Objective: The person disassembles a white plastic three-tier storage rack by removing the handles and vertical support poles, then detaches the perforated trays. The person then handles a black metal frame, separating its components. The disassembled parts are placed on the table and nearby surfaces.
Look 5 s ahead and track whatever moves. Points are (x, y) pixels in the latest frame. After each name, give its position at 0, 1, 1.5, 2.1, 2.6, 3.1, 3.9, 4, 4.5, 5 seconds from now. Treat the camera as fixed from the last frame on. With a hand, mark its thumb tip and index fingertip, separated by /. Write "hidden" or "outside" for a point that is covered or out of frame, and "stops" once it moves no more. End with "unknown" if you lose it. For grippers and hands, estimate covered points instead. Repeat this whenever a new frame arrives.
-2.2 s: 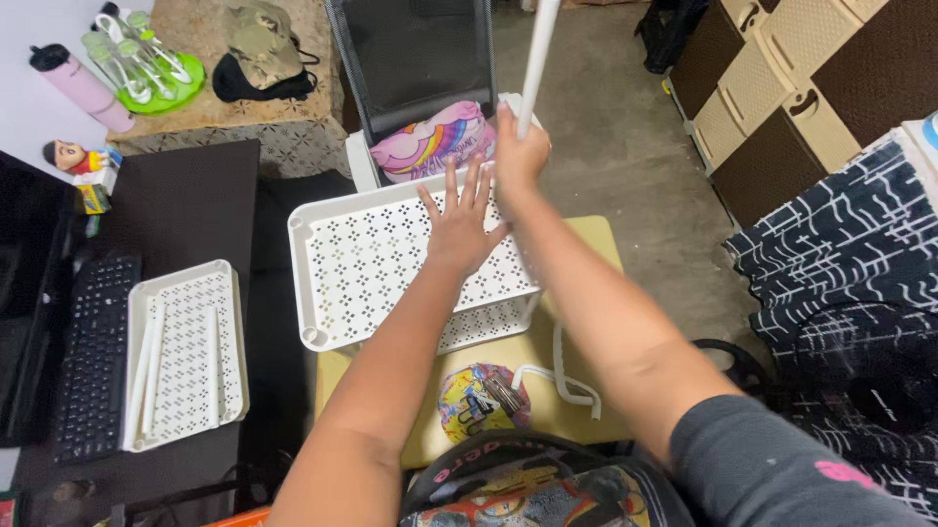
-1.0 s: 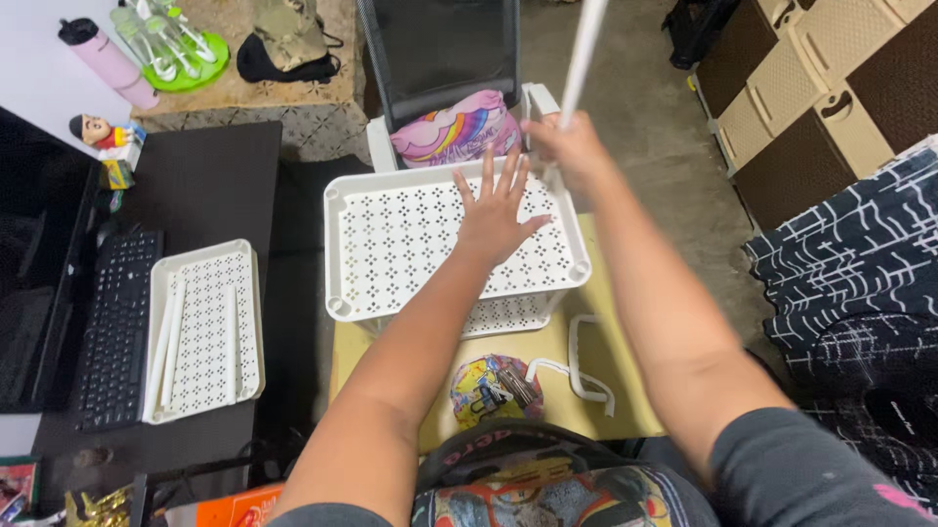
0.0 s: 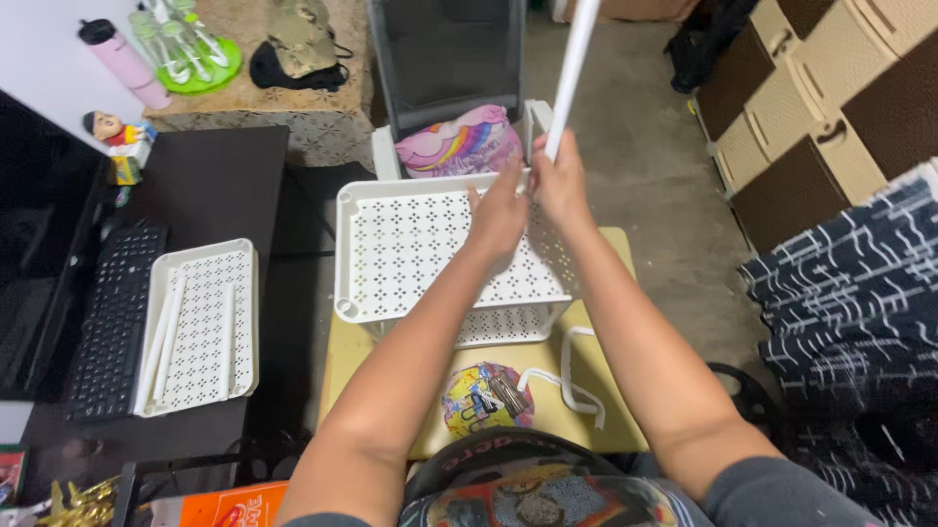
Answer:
white perforated tray: (447, 246) (476, 229) (479, 228) (479, 220) (475, 223) (469, 226) (469, 214) (469, 212) (493, 223) (486, 218)
left hand: (520, 196)/(514, 151) (266, 334)/(231, 323) (398, 312)/(401, 285) (388, 289)/(408, 275) (392, 283)/(418, 285) (414, 286)/(410, 278) (411, 276)/(428, 282) (406, 275)/(420, 273) (391, 213)/(397, 202) (387, 203)/(406, 198)
right hand: (531, 151)/(537, 146) (337, 389)/(324, 363) (424, 301)/(418, 295) (432, 274)/(419, 271) (425, 279)/(411, 282) (361, 287)/(385, 282) (372, 273)/(396, 275) (370, 277)/(395, 274) (351, 200)/(391, 200) (362, 189)/(382, 191)

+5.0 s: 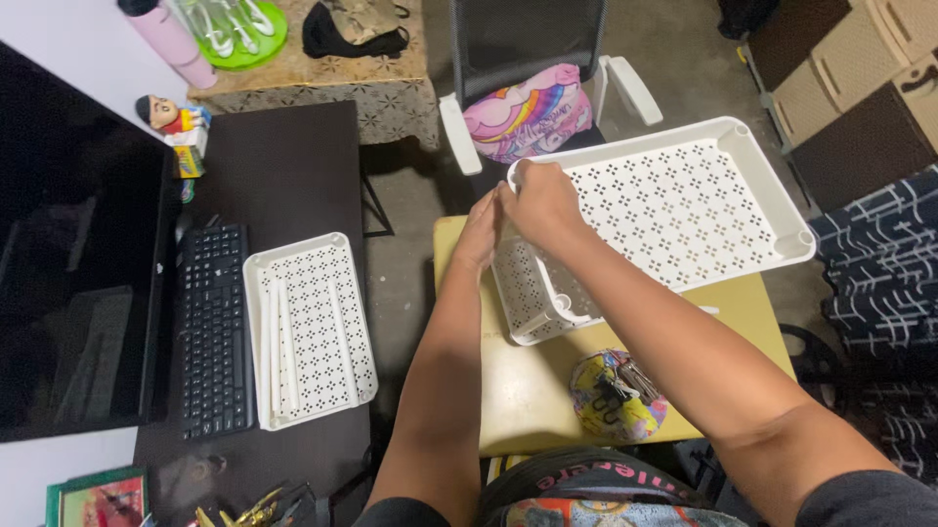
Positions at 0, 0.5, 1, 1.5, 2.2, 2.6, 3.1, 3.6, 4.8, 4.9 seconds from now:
white perforated tray: (660, 217) (656, 206) (668, 161) (685, 210) (684, 226) (711, 215) (713, 219) (705, 240) (774, 201) (706, 201)
left hand: (497, 192)/(513, 185) (495, 181)/(509, 211) (471, 180)/(481, 196) (491, 172)/(497, 167) (773, 261)/(778, 248) (776, 240)/(787, 222) (776, 254)/(776, 244) (800, 231)/(738, 237) (850, 110)/(807, 112) (773, 139)/(744, 137)
right hand: (502, 184)/(521, 185) (500, 192)/(516, 193) (507, 142)/(522, 146) (541, 184)/(558, 186) (768, 243)/(736, 231) (745, 216)/(714, 209) (747, 219)/(713, 222) (713, 161)/(685, 159) (707, 157)/(696, 167) (711, 155)/(699, 159)

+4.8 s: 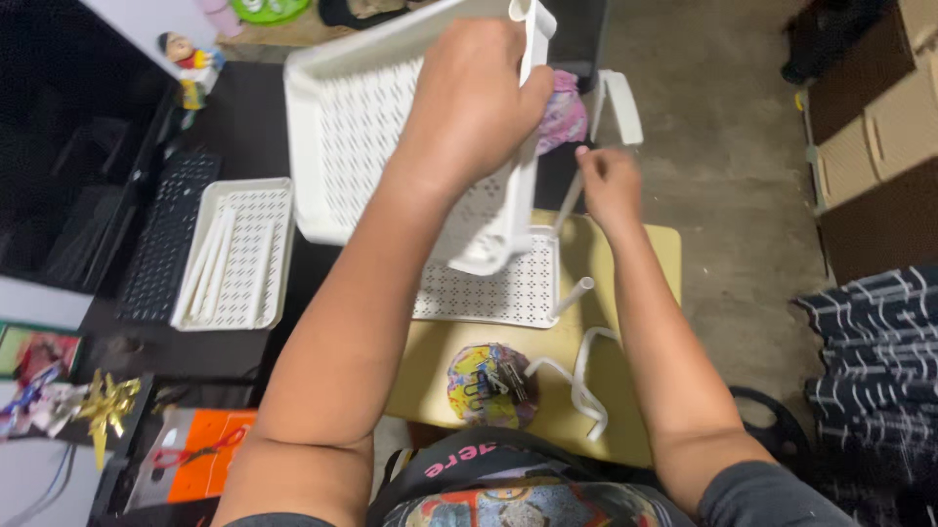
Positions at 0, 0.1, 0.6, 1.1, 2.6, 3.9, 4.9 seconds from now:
white perforated tray: (403, 132) (322, 110) (144, 109) (243, 162) (263, 209) (239, 207) (239, 207)
white perforated tray with wheels: (484, 281) (484, 281) (484, 281) (484, 281) (484, 281) (484, 281) (476, 240)
white plastic pole: (363, 268) (363, 268) (363, 268) (363, 268) (363, 268) hidden (384, 279)
white plastic pole: (572, 198) (551, 200) (479, 178) stops
bunch of white plastic poles: (208, 263) (208, 263) (208, 263) (206, 241) (230, 213) (214, 221) (214, 221)
left hand: (543, 75)/(518, 74) (462, 89)/(449, 85) (238, 172)/(237, 163) (170, 226)/(168, 222) (218, 241)/(213, 230) (361, 202)/(377, 196) (422, 308)/(413, 280)
right hand: (581, 150)/(581, 162) (548, 137)/(551, 143) (245, 83)/(232, 109) (296, 213)/(310, 186) (316, 253)/(316, 252) (313, 224)/(316, 202) (367, 270)/(377, 294)

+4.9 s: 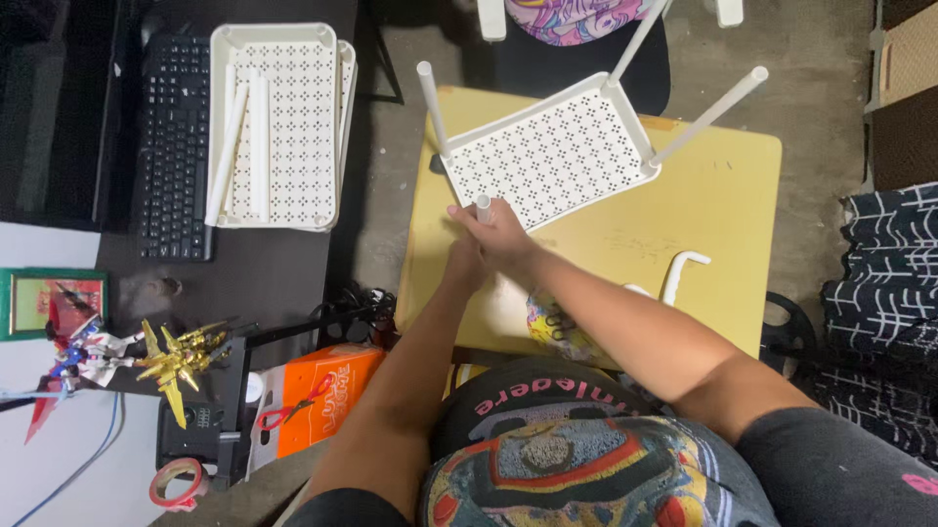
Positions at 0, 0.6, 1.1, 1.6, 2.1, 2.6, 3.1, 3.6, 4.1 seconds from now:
white perforated tray with wheels: (550, 158) (547, 122) (588, 137) (601, 168) (551, 222) (553, 229) (553, 229) (545, 238) (563, 225)
white plastic pole: (485, 220) (506, 179) (541, 165) (603, 42) (512, 183) (466, 199) (282, 137) (260, 158) (260, 158)
white plastic pole: (434, 110) (434, 110) (434, 110) (434, 110) (434, 110) (434, 110) (434, 110) (454, 164) (452, 130)
left hand: (498, 242)/(482, 210) (500, 205)/(490, 189) (530, 211)/(516, 190) (500, 236)/(506, 210) (464, 267)/(473, 244) (485, 235)/(480, 221) (323, 155)/(264, 144) (470, 197)/(460, 170) (466, 188)/(477, 182)
right hand: (454, 208)/(467, 235) (468, 178)/(479, 215) (493, 176)/(495, 206) (526, 89)/(528, 99) (503, 209)/(499, 215) (485, 238)/(471, 228) (454, 239)/(456, 212) (440, 169)/(454, 161) (430, 151)/(455, 174)

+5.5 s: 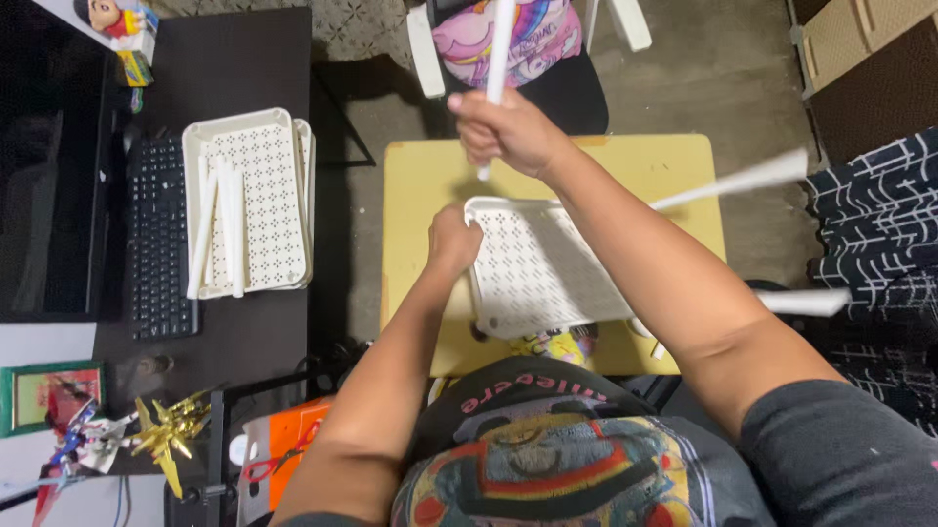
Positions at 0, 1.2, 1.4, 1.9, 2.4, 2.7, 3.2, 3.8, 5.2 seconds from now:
white perforated tray with wheels: (554, 266) (476, 247) (476, 247) (476, 247) (503, 243) (510, 248) (512, 240) (505, 237) (498, 240)
white plastic pole: (495, 81) (315, 167) (277, 190) (257, 220) (257, 220) (257, 220) (257, 220) (257, 220) hidden
white plastic pole: (791, 303) (791, 303) (791, 303) (791, 303) (645, 224) (663, 206) (683, 192) (689, 187) (360, 173)
left hand: (471, 219)/(470, 205) (347, 195)/(340, 196) (319, 212)/(277, 208) (499, 239)/(512, 223) (580, 292)/(582, 270) (583, 288)/(583, 282) (587, 269)/(582, 270) (596, 265)/(586, 267) (425, 207)/(428, 213)
right hand: (460, 108)/(490, 129) (384, 250)/(386, 242) (393, 272)/(392, 257) (515, 287)/(516, 293) (605, 237)/(597, 245) (600, 213)/(597, 235) (613, 224)/(608, 229) (607, 221)/(610, 228) (439, 247)/(429, 223)

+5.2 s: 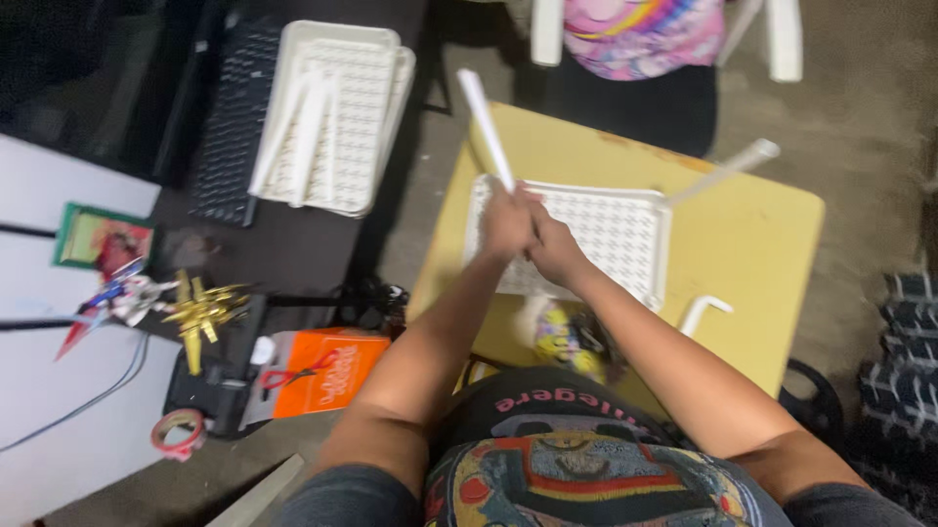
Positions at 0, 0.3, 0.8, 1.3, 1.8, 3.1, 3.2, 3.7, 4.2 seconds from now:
white perforated tray with wheels: (575, 246) (575, 246) (575, 246) (575, 246) (575, 246) (575, 246) (586, 235) (556, 258) (561, 250)
white plastic pole: (488, 135) (356, 109) hidden hidden hidden hidden hidden hidden hidden
white plastic pole: (721, 174) (721, 174) (721, 174) (721, 174) (721, 174) (721, 174) (748, 169) (760, 161) (843, 116)
pair of white plastic handles: (698, 313) (698, 313) (698, 313) (712, 326) (717, 250) (352, 151) stops
left hand: (519, 185)/(518, 190) (391, 167)/(354, 148) (543, 181)/(555, 165) (688, 322)/(698, 318) (705, 302)/(686, 295) (599, 187)/(617, 151) (628, 216)/(644, 180) (628, 209)/(644, 190) (646, 196)/(635, 193)
right hand: (524, 231)/(520, 202) (438, 234)/(435, 216) (545, 240)/(549, 227) (699, 359)/(718, 350) (685, 293)/(691, 287) (682, 210)/(711, 213) (692, 189)/(714, 192) (703, 162)/(681, 193) (718, 145)/(712, 172)

